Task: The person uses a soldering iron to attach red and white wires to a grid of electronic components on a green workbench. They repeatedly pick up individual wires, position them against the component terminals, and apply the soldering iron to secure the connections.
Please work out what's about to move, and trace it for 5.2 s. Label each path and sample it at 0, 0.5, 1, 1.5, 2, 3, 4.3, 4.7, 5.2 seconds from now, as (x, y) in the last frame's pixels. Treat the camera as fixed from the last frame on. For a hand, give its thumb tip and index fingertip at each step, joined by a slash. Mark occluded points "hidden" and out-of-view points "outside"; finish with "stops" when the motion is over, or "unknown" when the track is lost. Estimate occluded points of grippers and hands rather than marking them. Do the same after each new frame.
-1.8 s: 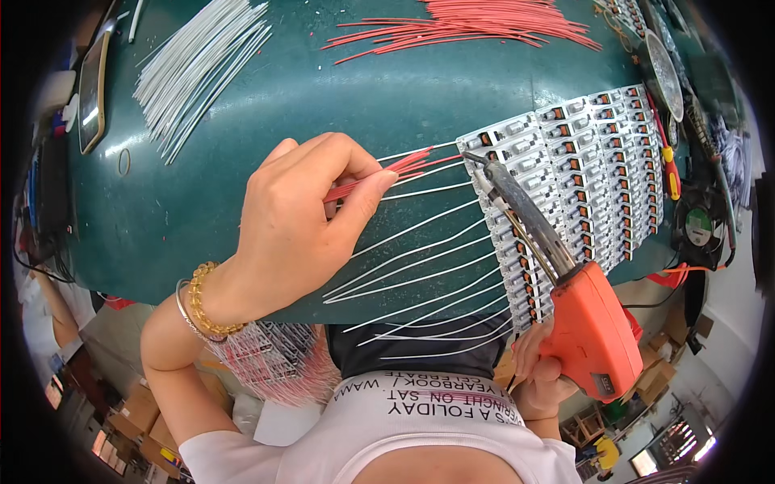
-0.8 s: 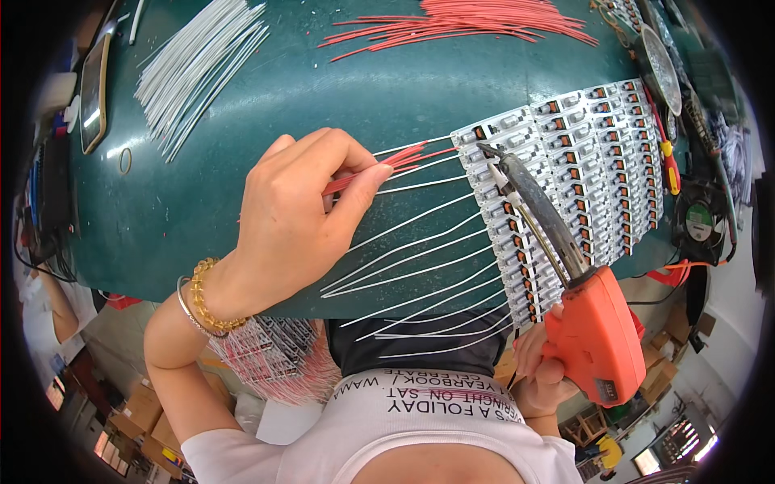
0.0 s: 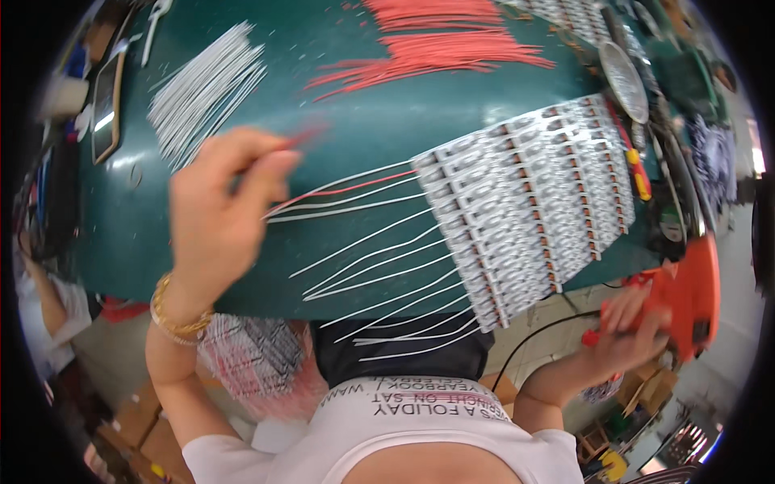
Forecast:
orange soldering gun: (693, 284) (559, 331) (568, 340) (567, 345) (560, 349) (554, 354) (560, 364) (551, 361) (553, 366)
small bunch of red wires: (269, 154) (377, 200) (381, 196) (377, 213) (381, 219) (392, 232) (389, 246) (392, 250) (395, 248)
left hand: (283, 159)/(282, 165) (398, 199)/(379, 204) (398, 195)/(379, 200) (398, 215)/(387, 214) (399, 214)/(388, 218) (409, 227)/(401, 231) (409, 238)/(401, 236) stops
right hand: (666, 313)/(646, 283) (515, 383)/(509, 320) (513, 386)/(520, 327) (513, 395)/(518, 323) (496, 372)/(509, 368) (492, 381)/(494, 376) (505, 390)/(506, 372) (496, 390)/(504, 395) (496, 386)/(497, 387)

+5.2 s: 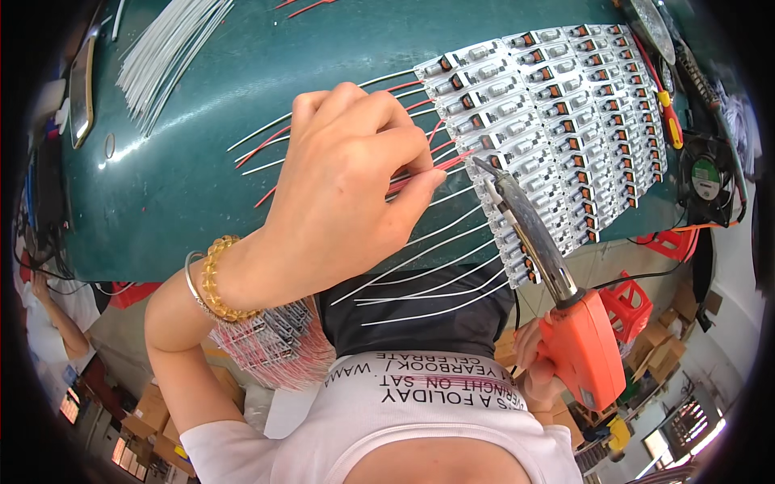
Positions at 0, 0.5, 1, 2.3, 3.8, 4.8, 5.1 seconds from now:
orange soldering gun: (582, 333) (595, 332) (583, 341) (577, 346) (581, 360) (629, 319) (651, 308)
small bunch of red wires: (400, 184) (400, 154) (404, 213) (402, 234) (411, 242) hidden hidden
left hand: (420, 176)/(408, 174) (406, 157)/(403, 155) (425, 196)/(419, 203) (440, 205)/(437, 214) (455, 216)/(457, 218) outside outside
right hand: (519, 353)/(519, 354) (546, 374)/(547, 309) (517, 362)/(523, 363) (521, 362)/(525, 359) (518, 364)/(523, 358) (599, 357)/(592, 290) (635, 349)/(618, 295)

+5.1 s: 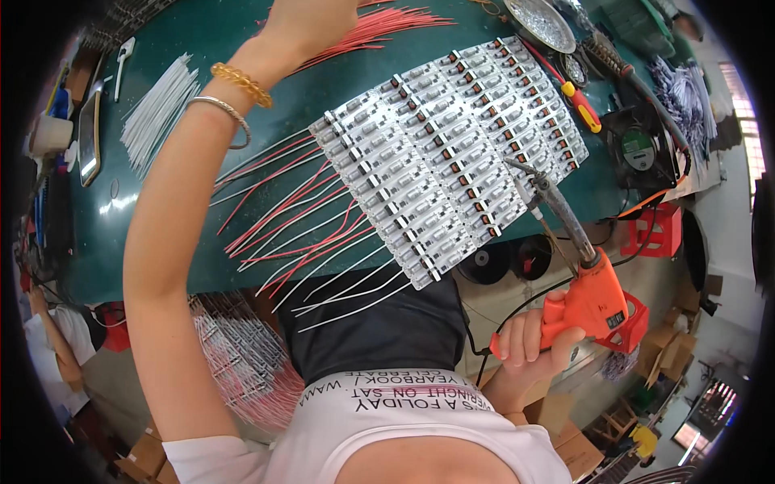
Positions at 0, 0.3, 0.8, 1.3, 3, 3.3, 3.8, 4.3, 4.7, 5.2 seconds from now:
orange soldering gun: (593, 290) (587, 286) (578, 289) (566, 300) (538, 359) (548, 368) (546, 355) (550, 344) (536, 364) (548, 371)
small bunch of red wires: (361, 5) (332, 13) (228, 52) (252, 196) (310, 265) (312, 262) (317, 270) (321, 275) stops
left hand: outside (328, 9)/(325, 5) (279, 86)/(279, 80) (292, 175)/(283, 177) (362, 248)/(359, 250) (364, 248)/(361, 249) (365, 262)/(364, 254) (371, 265)/(364, 264) (380, 257)/(373, 260) (382, 256)/(375, 259)
right hand: (587, 336)/(550, 286) (590, 331)/(544, 292) (573, 332)/(532, 288) (554, 351)/(512, 297) (471, 373)/(486, 378) (480, 381)/(485, 377) (521, 407)/(507, 345) (533, 390)/(510, 333) (494, 399)/(496, 366) (482, 387)/(495, 367)

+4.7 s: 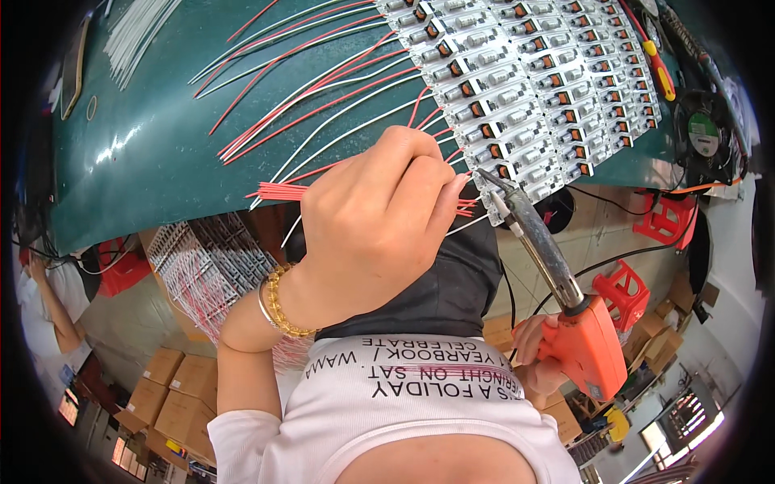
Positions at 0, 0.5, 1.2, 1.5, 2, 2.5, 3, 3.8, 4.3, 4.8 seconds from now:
orange soldering gun: (587, 335) (587, 343) (598, 338) (599, 337) (605, 327) (620, 303) (606, 339) (582, 351) (589, 348) (583, 360)
small bunch of red wires: (361, 198) (362, 196) (369, 207) (372, 207) (374, 211) (386, 212) (373, 211) (374, 215) (374, 218) (392, 223)
left hand: (439, 177)/(434, 178) (442, 175)/(438, 177) (436, 206)/(438, 199) (438, 204)/(438, 198) (437, 195)/(436, 194) stops
right hand: (538, 369)/(542, 330) (517, 351)/(529, 328) (560, 389)/(562, 315) (564, 391)/(561, 318) (581, 374)/(564, 299) (609, 353)/(573, 300) (580, 388)/(566, 312) (513, 365)/(529, 340) (547, 395)/(551, 312) (532, 399)/(549, 329)

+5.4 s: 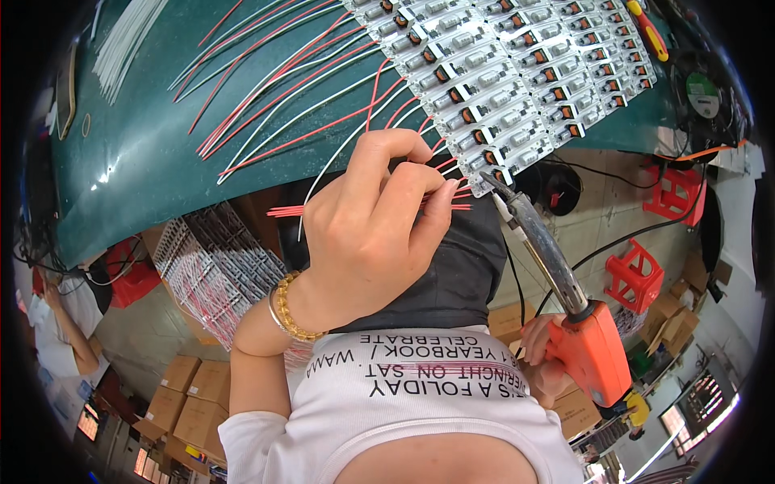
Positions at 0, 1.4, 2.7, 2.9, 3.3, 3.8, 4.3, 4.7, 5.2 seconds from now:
orange soldering gun: (591, 340) (591, 346) (732, 256) (712, 209) (698, 173) (696, 175) (693, 192) (687, 186) (654, 115)
small bunch of red wires: (369, 207) (376, 218) (216, 18) (267, 6) outside outside hidden hidden hidden
small bunch of white wires: hidden hidden hidden hidden hidden (142, 11) outside (114, 12) outside
left hand: (432, 189)/(428, 184) (438, 205)/(439, 201) outside outside outside (154, 25)/(154, 6) outside (170, 2)/(166, 4) outside
right hand: (533, 360)/(541, 321) (542, 374)/(556, 310) (692, 301)/(670, 234) (673, 258)/(677, 169) (672, 211)/(662, 140) (663, 223)/(655, 140) (665, 233)/(647, 156) (656, 233)/(636, 147) (627, 176)/(602, 114)

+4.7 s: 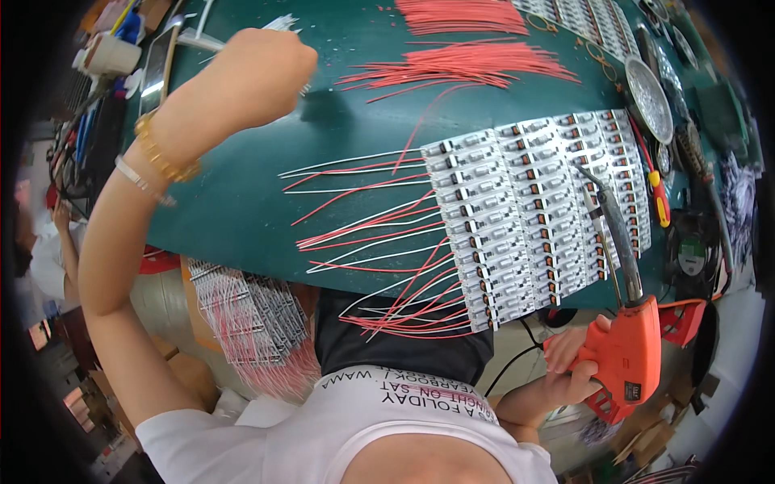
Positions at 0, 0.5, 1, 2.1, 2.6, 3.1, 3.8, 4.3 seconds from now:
orange soldering gun: (630, 342) (618, 293) (607, 280) (608, 302) (605, 303) (609, 315) (599, 322) (600, 316)
small bunch of white wires: (236, 53) (429, 142) (425, 146) (425, 149) (425, 151) (433, 160) stops
left hand: (290, 78)/(286, 75) (482, 139)/(470, 133) (479, 139)/(467, 136) (475, 148)/(472, 142) (472, 149)/(471, 145) (477, 162)/(479, 156) stops
right hand: (591, 372)/(603, 308) (572, 340)/(585, 280) (568, 327)/(573, 287) (576, 347)/(580, 294) (569, 349)/(575, 294) (565, 358)/(577, 305) (553, 351)/(568, 310) (562, 359)/(570, 303)

